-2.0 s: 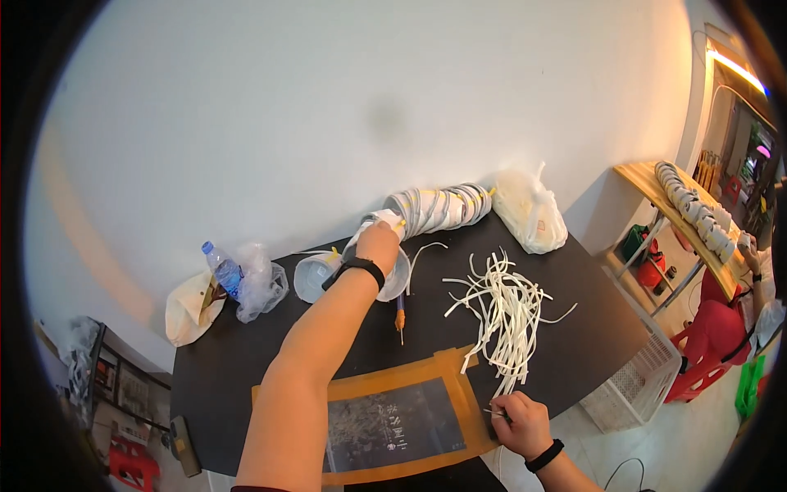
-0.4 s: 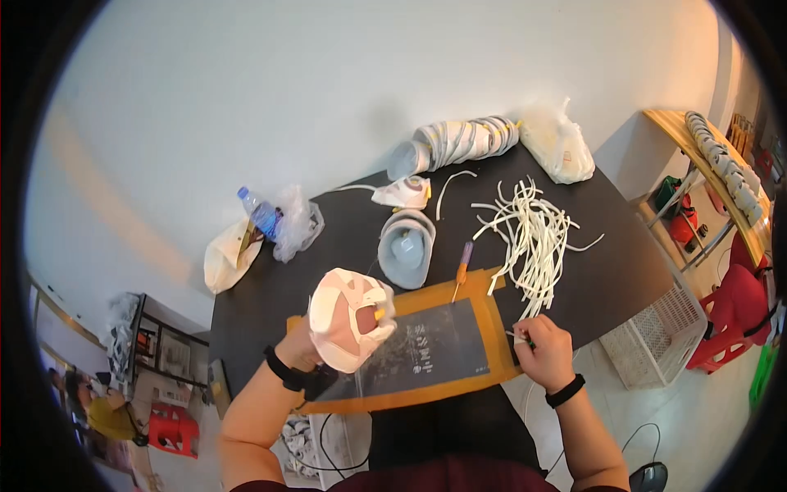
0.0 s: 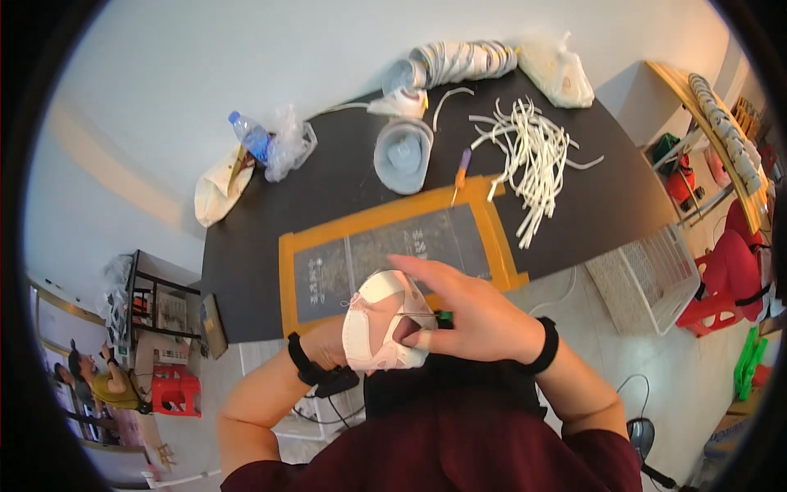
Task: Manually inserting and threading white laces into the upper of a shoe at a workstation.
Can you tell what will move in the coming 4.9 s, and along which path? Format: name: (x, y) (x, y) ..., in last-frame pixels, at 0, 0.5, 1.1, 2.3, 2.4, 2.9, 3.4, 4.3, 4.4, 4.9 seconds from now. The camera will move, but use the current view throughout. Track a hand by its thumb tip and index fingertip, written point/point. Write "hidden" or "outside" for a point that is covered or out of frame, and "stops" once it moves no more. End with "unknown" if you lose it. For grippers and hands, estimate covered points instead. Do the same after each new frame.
white and pink shoe upper: (385, 322) (396, 313) (382, 313) (365, 295) (363, 293) (322, 287) (360, 331) (355, 320) (359, 320) (362, 323)
green-handled lacing awl: (435, 317) (428, 320) (411, 313) hidden hidden hidden hidden hidden hidden hidden
left hand: (404, 347)/(418, 305) (358, 320)/(373, 324) (374, 335)/(381, 320) (377, 329)/(373, 319) (365, 323)/(361, 312) (318, 313)/(318, 300) (301, 329)/(354, 306) (343, 329)/(338, 301) (344, 333)/(347, 310) (348, 344)/(349, 329)
right hand: (416, 326)/(405, 255) (412, 324)/(415, 289) (399, 314)/(407, 289) (396, 330)/(390, 324) (395, 328)/(391, 324) (402, 342)/(404, 336) (391, 303)/(392, 296) (392, 336)/(390, 326) stops

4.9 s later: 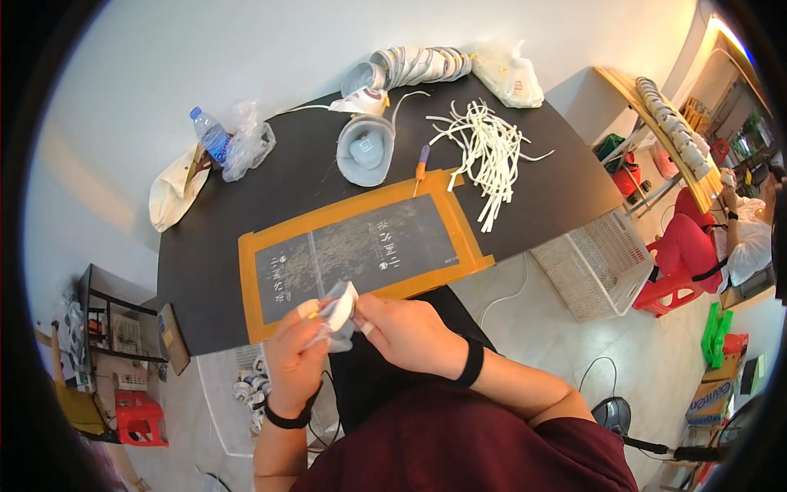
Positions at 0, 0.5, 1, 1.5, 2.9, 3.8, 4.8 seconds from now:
white and pink shoe upper: (336, 312) (256, 313) (360, 323) (325, 268) (338, 282) (323, 270) (325, 270)
green-handled lacing awl: hidden (397, 343) hidden hidden (368, 268) (352, 290) (335, 277)
white shoelace: hidden hidden hidden (459, 176) (393, 248) (359, 265) (361, 252)
left hand: (324, 335)/(324, 319) (230, 319)/(221, 294) (322, 328)/(314, 291) (303, 286)/(305, 266) (338, 299)/(337, 282) (328, 286)/(324, 278) (323, 289)/(329, 282)
right hand: (362, 325)/(365, 314) (419, 349)/(416, 341) (365, 296)/(365, 285) (463, 176)/(457, 170) (360, 286)/(358, 282) (363, 296)/(362, 290) (361, 285)/(354, 280)

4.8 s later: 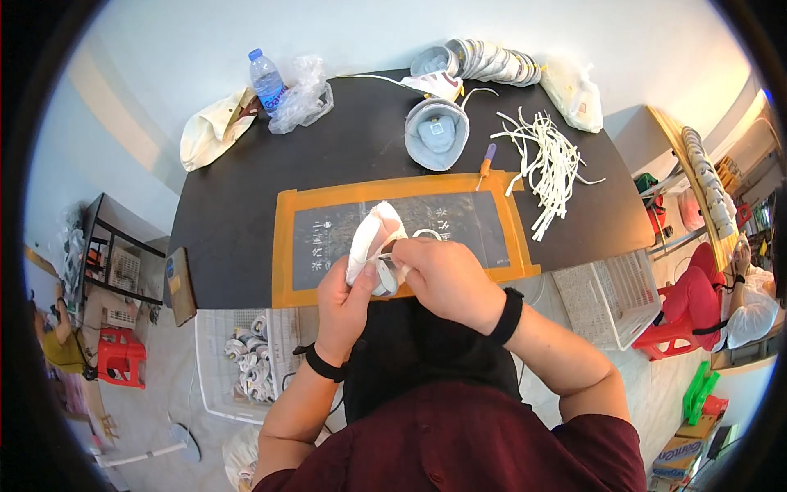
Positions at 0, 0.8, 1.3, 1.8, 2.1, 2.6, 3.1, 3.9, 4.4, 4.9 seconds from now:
white and pink shoe upper: (376, 246) (374, 248) (375, 249) (375, 250) (374, 247) (378, 249) (381, 246) (398, 329) (395, 342) (399, 338)
green-handled lacing awl: (386, 256) hidden hidden (371, 233) (370, 228) (374, 230) (377, 233) (441, 343) (415, 350) hidden
left hand: (370, 266)/(375, 259) (362, 258)/(370, 255) (362, 258)/(369, 258) (361, 255)/(367, 254) (362, 256)/(368, 256) (367, 260)/(369, 271) (369, 262)/(366, 263) (382, 368)/(399, 356) (386, 379)/(402, 373) (395, 381)/(408, 377)
right hand: (411, 269)/(406, 263) (374, 264)/(377, 256) (375, 266)/(374, 261) (383, 264)/(377, 249) (388, 259)/(378, 241) (379, 266)/(373, 252) (388, 263)/(382, 249) (441, 350)/(435, 340) (425, 359)/(420, 349) (430, 365)/(420, 354)

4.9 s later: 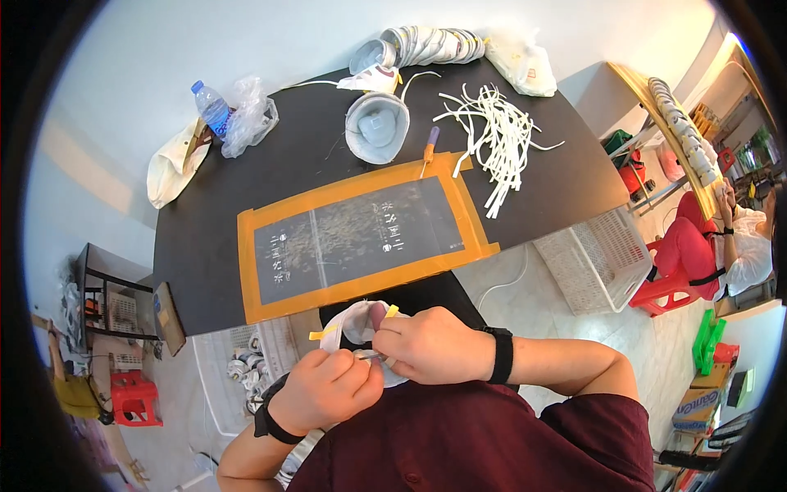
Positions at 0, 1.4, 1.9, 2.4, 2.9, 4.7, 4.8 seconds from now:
white and pink shoe upper: (360, 336) (338, 315) (328, 309) (320, 318) (318, 314) (329, 330) (329, 330)
green-handled lacing awl: hidden (388, 318) (379, 321) (398, 313) (393, 336) (410, 313) (401, 315)
white shoelace: hidden (353, 338) (347, 330) (324, 332) (326, 326) (338, 348) (338, 348)
left hand: (363, 379)/(373, 373) (328, 332)/(335, 314) (311, 329)/(321, 313) (299, 335)/(304, 309) (297, 332)/(300, 302) (313, 359)/(310, 337) (312, 359)/(308, 337)
right hand: (396, 358)/(384, 349) (385, 331)/(370, 324) (364, 339)/(368, 323) (383, 333)/(370, 315) (397, 323)/(384, 314) (386, 309)/(389, 312) (374, 322)/(379, 326)

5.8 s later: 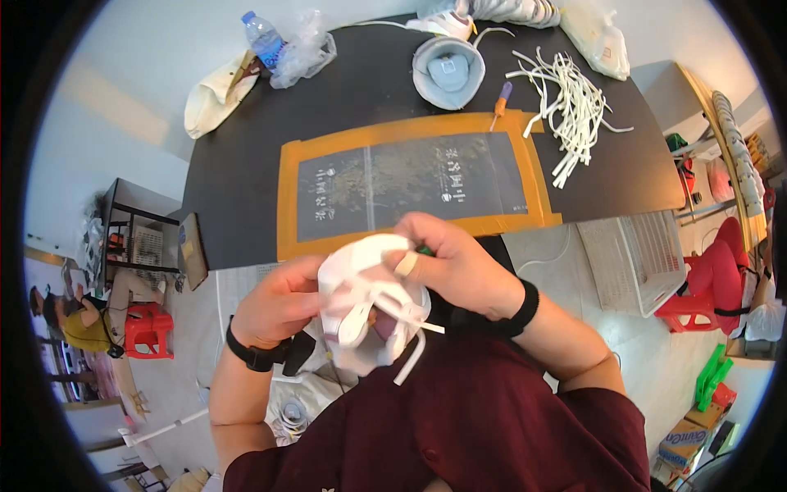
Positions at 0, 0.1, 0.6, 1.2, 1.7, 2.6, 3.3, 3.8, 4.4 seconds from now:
white and pink shoe upper: (371, 301) (362, 283) (350, 224) (378, 265) (381, 252) (377, 243) (377, 245) (347, 191) (351, 193)
green-handled lacing awl: (422, 250) (417, 221) (427, 236) (438, 253) (441, 268) (438, 256) (436, 257) (415, 238) (392, 216)
white shoelace: (396, 312) (403, 270) (336, 230) (386, 251) (391, 264) (390, 246) (390, 252) (378, 194) (382, 196)
left hand: (316, 298)/(346, 277) (268, 305)/(330, 261) (338, 257)/(340, 222) (355, 273)/(364, 237) (381, 268)/(379, 234) (385, 266)/(380, 230) (387, 267)/(379, 236) (361, 215)/(355, 197) (367, 222)/(364, 203)
right hand: (393, 263)/(395, 257) (401, 233)/(394, 236) (399, 250)/(401, 242) (404, 265)/(406, 254) (407, 275)/(407, 267) (404, 255)/(409, 250) (407, 256)/(412, 255) (409, 235)/(409, 231) (398, 222)/(391, 214)

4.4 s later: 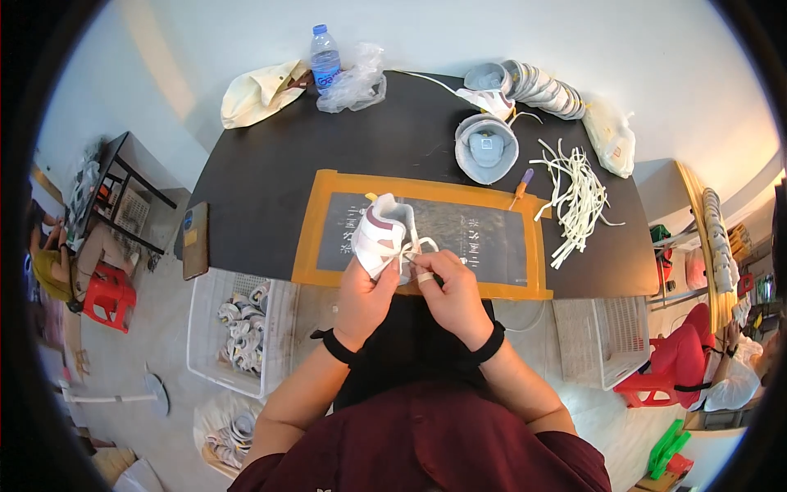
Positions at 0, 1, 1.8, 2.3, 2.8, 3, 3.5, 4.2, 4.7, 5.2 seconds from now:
white and pink shoe upper: (385, 236) (377, 240) (384, 269) (392, 274) (386, 264) (386, 266) (387, 268) (390, 267) (388, 265) (386, 261)
green-handled lacing awl: (417, 266) (492, 274) (444, 284) (457, 293) (433, 297) (424, 299) (437, 294) (434, 292) (429, 289) (416, 286)
white shoelace: (412, 246) (405, 241) (405, 283) (399, 283) (407, 271) stops
left hand: (393, 266)/(394, 248) (372, 250)/(372, 227) (370, 282)/(378, 256) (379, 284)/(384, 260) (386, 285)/(388, 257) (388, 285)/(387, 255) (394, 290)/(393, 260) (399, 290)/(397, 263) (398, 287)/(396, 262) (395, 284)/(394, 261)
right hand: (420, 272)/(416, 264) (470, 269)/(475, 264) (423, 292)/(413, 281) (426, 300)/(421, 296) (409, 295)/(409, 284) (409, 296)/(406, 281) (415, 291)/(415, 281) (414, 292)/(415, 283) (412, 292)/(419, 282) (420, 294)/(422, 290)

